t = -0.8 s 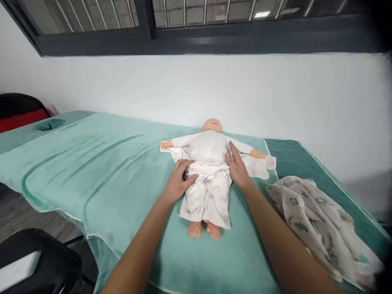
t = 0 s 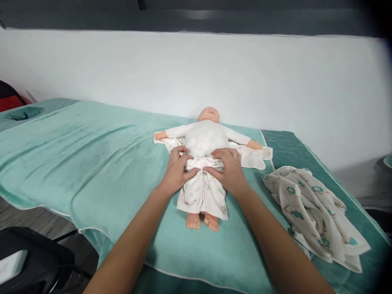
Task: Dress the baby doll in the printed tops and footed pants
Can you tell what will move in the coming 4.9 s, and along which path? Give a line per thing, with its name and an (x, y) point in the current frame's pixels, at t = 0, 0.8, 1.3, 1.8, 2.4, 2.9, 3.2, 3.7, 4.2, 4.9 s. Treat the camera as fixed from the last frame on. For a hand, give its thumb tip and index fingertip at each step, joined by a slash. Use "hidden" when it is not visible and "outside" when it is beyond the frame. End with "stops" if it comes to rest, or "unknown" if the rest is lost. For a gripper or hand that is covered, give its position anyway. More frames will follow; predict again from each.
white baby pants with faint print: (203, 188) (203, 190) (205, 191) (203, 188) (204, 178) (206, 178) (206, 179) (206, 185) (207, 186) (206, 200)
left hand: (198, 169)/(193, 161) (197, 167)/(193, 164) (196, 166)/(188, 170) (191, 164)/(187, 167) (198, 168)/(194, 152) (198, 168)/(196, 170) (200, 173)/(194, 173) (200, 174)/(197, 162) (195, 181)/(192, 182) (203, 229)/(197, 188)
right hand: (205, 168)/(212, 161) (206, 166)/(215, 164) (214, 167)/(223, 168) (211, 170)/(224, 169) (219, 158)/(225, 161) (221, 160)/(224, 159) (221, 161)/(225, 158) (221, 183)/(226, 190) (221, 184)/(223, 177) (204, 234)/(217, 209)

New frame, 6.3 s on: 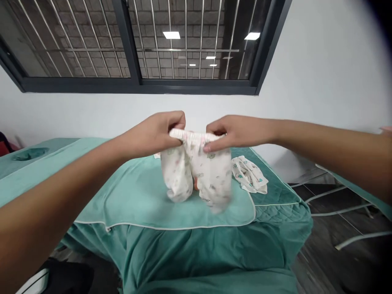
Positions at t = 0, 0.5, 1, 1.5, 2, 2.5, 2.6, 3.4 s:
baby doll with white cloth body: (189, 150) (189, 150) (189, 150) (190, 151) (162, 142) (132, 145) (133, 145) (138, 143)
white baby pants with faint print: (197, 163) (183, 180) (173, 187) (166, 172) (166, 172) (166, 172) (166, 172) (178, 182)
white baby top with faint print: (216, 156) (216, 156) (216, 156) (216, 156) (216, 156) (216, 156) (216, 156) (193, 162)
left hand: (181, 144)/(178, 140) (165, 150)/(157, 155) (172, 161)/(172, 157) (183, 150)/(182, 153) (156, 143)/(160, 146) (128, 150)/(132, 156) (127, 150)/(129, 156) (182, 168)/(190, 161)
right hand: (205, 158)/(218, 147) (196, 154)/(207, 153) (178, 148)/(177, 145) (192, 138)/(200, 136) (171, 133)/(178, 132) (143, 139)/(147, 137) (149, 138)/(153, 140) (185, 147)/(184, 150)

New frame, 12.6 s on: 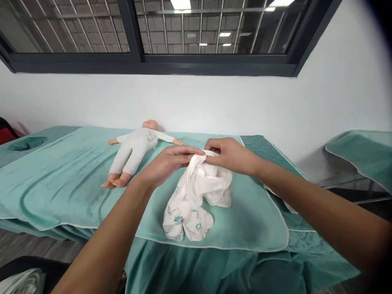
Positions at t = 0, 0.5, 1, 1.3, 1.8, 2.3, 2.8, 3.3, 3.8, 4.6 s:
white baby top with teal print: (195, 194) (218, 175) (219, 177) (212, 177) (218, 183) (211, 182) (209, 183) (207, 178) stops
left hand: (197, 158)/(205, 155) (180, 160)/(191, 149) (171, 148)/(181, 139) (178, 147)/(184, 143) (178, 178)/(167, 187) (183, 159)/(177, 154) (198, 167)/(193, 164) (200, 161)/(193, 151) (198, 156)/(192, 149) (201, 155)/(193, 153)
right hand: (206, 159)/(209, 156) (245, 158)/(252, 154) (252, 154)/(248, 153) (240, 158)/(236, 162) (264, 161)/(257, 157) (239, 158)/(240, 157) (212, 166)/(215, 164) (214, 160)/(215, 154) (214, 159)/(216, 151) (211, 156)/(217, 151)

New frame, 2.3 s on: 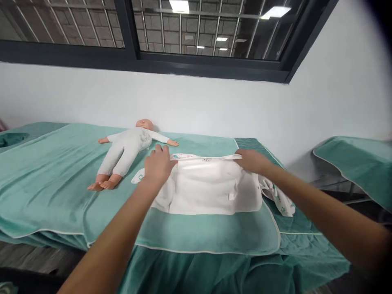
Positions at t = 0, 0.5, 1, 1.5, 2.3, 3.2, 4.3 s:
white baby top with teal print: (205, 185) (204, 187) (202, 181) (202, 179) (204, 178) (199, 177) (204, 178)
left hand: (178, 162)/(171, 156) (193, 169)/(188, 166) (195, 164)/(188, 154) (193, 158)/(187, 151) (196, 157)/(189, 155) (161, 169)/(160, 161) (159, 163)/(161, 163)
right hand: (234, 162)/(235, 161) (207, 169)/(209, 167) (209, 163)/(210, 157) (209, 162)/(212, 154) (206, 159)/(213, 154) (206, 161)/(202, 159) (192, 159)/(191, 154)

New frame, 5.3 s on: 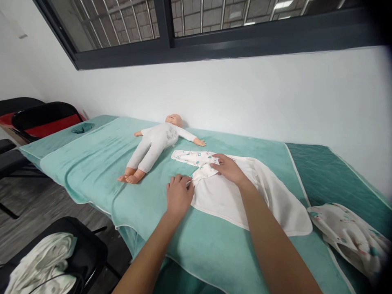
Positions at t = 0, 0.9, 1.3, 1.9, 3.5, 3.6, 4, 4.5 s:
white baby top with teal print: (236, 192) (240, 191) (239, 193) (235, 189) (223, 186) stops
left hand: (190, 183)/(191, 181) (192, 191)/(197, 188) (207, 198)/(209, 199) (192, 192)/(189, 199) (263, 169)/(262, 175) unknown
right hand: (212, 165)/(212, 158) (218, 161)/(216, 156) (222, 160)/(221, 158) (205, 165)/(204, 159) (290, 187)/(288, 186) (290, 188)/(284, 184) (280, 191)/(272, 182) (284, 192)/(288, 180)

